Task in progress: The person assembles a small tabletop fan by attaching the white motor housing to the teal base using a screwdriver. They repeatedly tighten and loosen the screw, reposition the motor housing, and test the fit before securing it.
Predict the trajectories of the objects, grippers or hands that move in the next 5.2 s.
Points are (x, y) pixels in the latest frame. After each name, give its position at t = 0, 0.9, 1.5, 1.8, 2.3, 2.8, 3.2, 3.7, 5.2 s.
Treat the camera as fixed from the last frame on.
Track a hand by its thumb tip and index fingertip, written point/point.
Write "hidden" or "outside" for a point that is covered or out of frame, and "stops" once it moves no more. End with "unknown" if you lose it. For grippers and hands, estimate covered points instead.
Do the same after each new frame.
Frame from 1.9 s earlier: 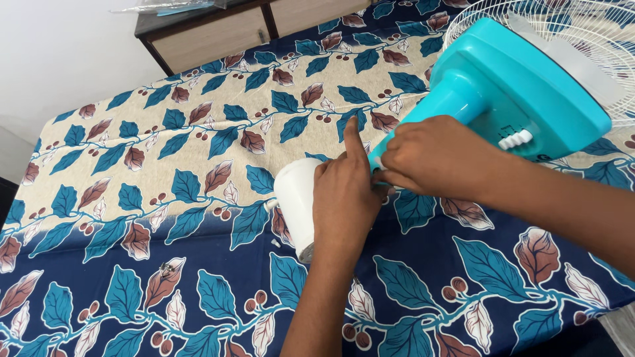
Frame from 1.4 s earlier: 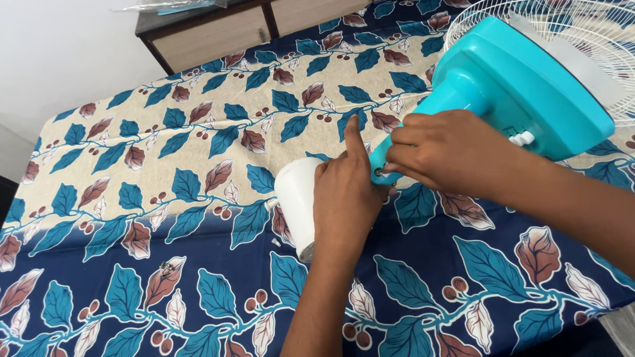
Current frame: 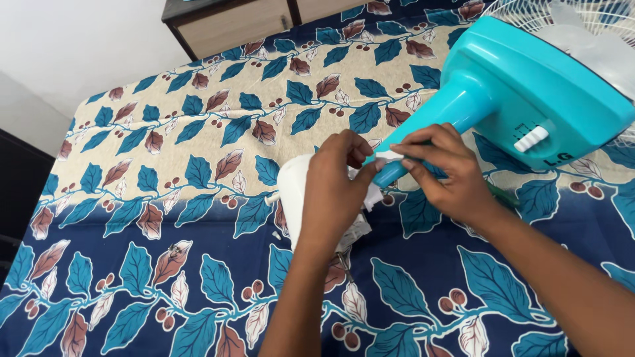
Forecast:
white motor housing: (308, 201) (311, 199) (308, 197) (308, 198) (305, 199) (306, 200) (305, 200) (304, 201) (321, 205)
white wing screw knob: (388, 156) (380, 162) (381, 151) (387, 157) (381, 152) (376, 151) (373, 152) (379, 150) (346, 149)
green screwdriver: (501, 193) (501, 193) (501, 193) (501, 193) (501, 193) (501, 193) (501, 193) (501, 193) (446, 134)
left hand: (385, 166)/(365, 153) (385, 176)/(373, 113) (386, 170)/(371, 120) (379, 166)/(372, 120) (373, 163)/(372, 146) (373, 167)/(365, 157) (370, 164)/(369, 146) (371, 157)/(367, 150) (381, 177)/(368, 131)
right hand: (404, 165)/(393, 151) (400, 176)/(383, 149) (400, 174)/(384, 157) (406, 165)/(394, 146) (399, 160)/(404, 152) (403, 161)/(387, 141) (400, 163)/(388, 146) (434, 169)/(448, 162) (443, 154)/(435, 142)

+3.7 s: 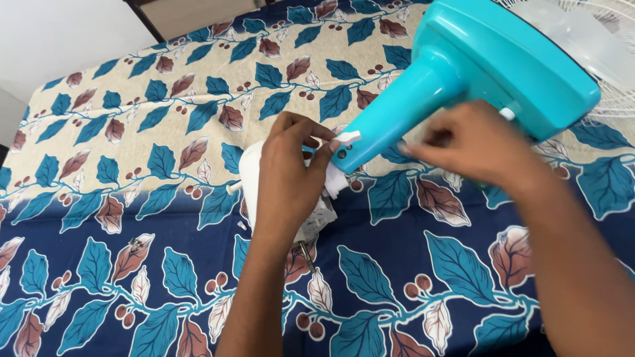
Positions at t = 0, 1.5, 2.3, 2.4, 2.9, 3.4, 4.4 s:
teal fan base: (480, 73) (480, 73) (494, 71) (497, 72) (497, 72) (505, 77) (510, 79)
white motor housing: (268, 192) (289, 196) (276, 175) (277, 176) stops
white wing screw knob: (347, 137) (314, 137) hidden hidden hidden hidden hidden
green screwdriver: (483, 184) (410, 119) (396, 131) (394, 136) (355, 167) (353, 169) (350, 168)
left hand: (337, 144)/(333, 137) (349, 166)/(338, 116) (375, 180)/(357, 126) (375, 182)/(357, 127) (368, 169)/(355, 127) (368, 174)/(360, 133) (366, 179)/(359, 143)
right hand: (406, 155)/(421, 148) (412, 140)/(403, 127) (410, 149)/(424, 112) (410, 154)/(424, 120) (378, 195)/(361, 174) (369, 213)/(357, 196) (361, 206)/(357, 189)

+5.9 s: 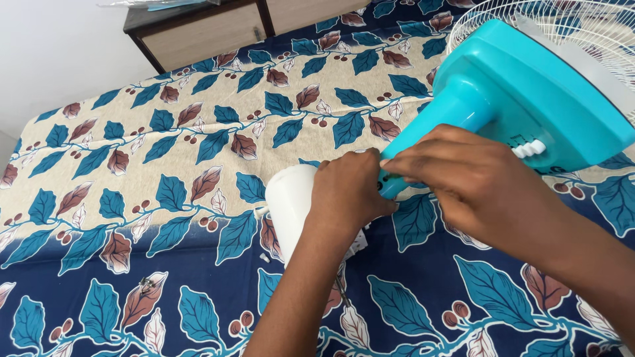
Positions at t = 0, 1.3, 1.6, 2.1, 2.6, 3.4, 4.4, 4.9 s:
teal fan base: (508, 97) (499, 97) (497, 96) (492, 94) (498, 94) (499, 90) (479, 83) (456, 88)
white motor housing: (298, 212) (311, 216) (311, 217) (311, 215) (307, 213) (309, 214) (309, 208) (314, 211)
green screwdriver: hidden (397, 142) (395, 143) (394, 139) (389, 180) (437, 161) (429, 189) (429, 189)
left hand: (392, 210)/(375, 177) (385, 218)/(354, 186) (393, 197)/(358, 180) (398, 199)/(359, 185) (383, 190)/(362, 180) (394, 202)/(362, 180) (375, 174)/(352, 151) (376, 176)/(354, 152)
right hand: (432, 183)/(393, 162) (394, 126)/(404, 118) (393, 125)/(402, 117) (391, 123)/(395, 116) (382, 191)/(388, 173) (436, 170)/(444, 155) (340, 149)/(327, 137) (342, 177)/(321, 158)

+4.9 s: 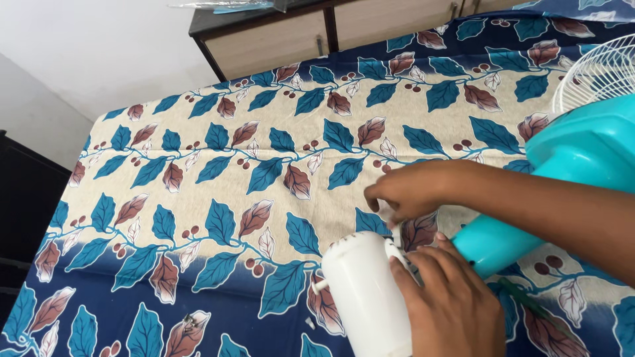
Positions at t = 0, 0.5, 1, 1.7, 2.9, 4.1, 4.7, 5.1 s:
teal fan base: (575, 174) (590, 172) (613, 188) (604, 184) outside stops
white motor housing: (367, 293) (351, 274) (354, 285) (352, 292) outside outside outside outside
white wing screw knob: (385, 209) (395, 183) (494, 265) (464, 263) (449, 248) (453, 255) (461, 257) (452, 255)
left hand: (448, 265)/(423, 228) (462, 283)/(436, 247) (469, 301)/(441, 251) (473, 295)/(436, 250) (501, 309)/(463, 268) (492, 296)/(501, 275) (504, 304)/(512, 288) (492, 294)/(495, 273)
right hand: (399, 240)/(375, 210) (392, 195)/(390, 184) (504, 286)/(489, 261) (500, 280)/(463, 255) (496, 286)/(493, 273) (529, 283)/(518, 278) (524, 287)/(518, 268) (526, 299)/(510, 294)

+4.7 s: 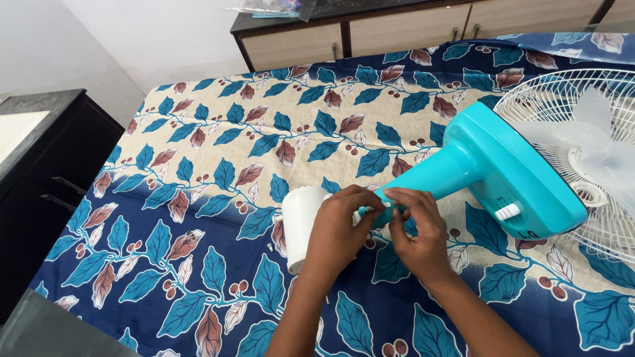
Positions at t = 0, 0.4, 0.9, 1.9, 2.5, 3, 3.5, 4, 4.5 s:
teal fan base: (491, 172) (491, 172) (491, 172) (490, 171) (495, 181) (492, 180) (495, 192) stops
white motor housing: (305, 226) (305, 226) (305, 226) (311, 223) (321, 226) (321, 225) (314, 223) (302, 224) (302, 224)
white wing screw knob: (382, 205) (376, 204) (374, 205) (376, 207) (371, 211) (371, 211) (371, 211) (374, 204) (369, 202)
left hand: (376, 215)/(381, 205) (370, 207)/(375, 196) (372, 212)/(377, 198) (364, 210)/(381, 205) (360, 269)/(352, 192) (323, 269)/(298, 190) (324, 255)/(299, 193) (363, 203)/(368, 193) (365, 203)/(367, 190)
right hand: (396, 211)/(389, 195) (397, 220)/(383, 211) (395, 208)/(386, 193) (407, 202)/(402, 202) (421, 202)/(417, 184) (419, 191)/(417, 191) (413, 194)/(411, 198) (419, 240)/(419, 225) (379, 223)/(371, 202)

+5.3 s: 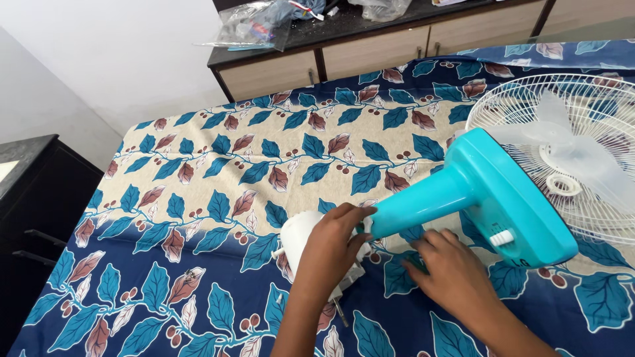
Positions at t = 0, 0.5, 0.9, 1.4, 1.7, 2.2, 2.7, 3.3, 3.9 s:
white motor housing: (310, 254) (310, 254) (318, 249) (309, 229) (306, 226) (311, 233) stops
white wing screw knob: (367, 224) (293, 185) (281, 212) (297, 221) (303, 222) (310, 228) (313, 225) (309, 223) (308, 222)
green screwdriver: hidden (432, 233) (412, 211) (451, 250) (474, 307) (444, 307) (433, 228) (452, 289) (439, 266)
left hand: (372, 241)/(376, 210) (299, 186)/(292, 181) (271, 192)/(279, 197) (287, 187)/(291, 195) (289, 185)/(294, 196) (296, 191)/(301, 201) stops
right hand: (408, 267)/(413, 246) (429, 234)/(432, 215) (402, 201)/(407, 173) (425, 227)/(424, 214) (451, 295)/(452, 296) (447, 310)/(434, 286) (414, 209)/(414, 191) (429, 274)/(431, 250) (421, 262)/(417, 229)

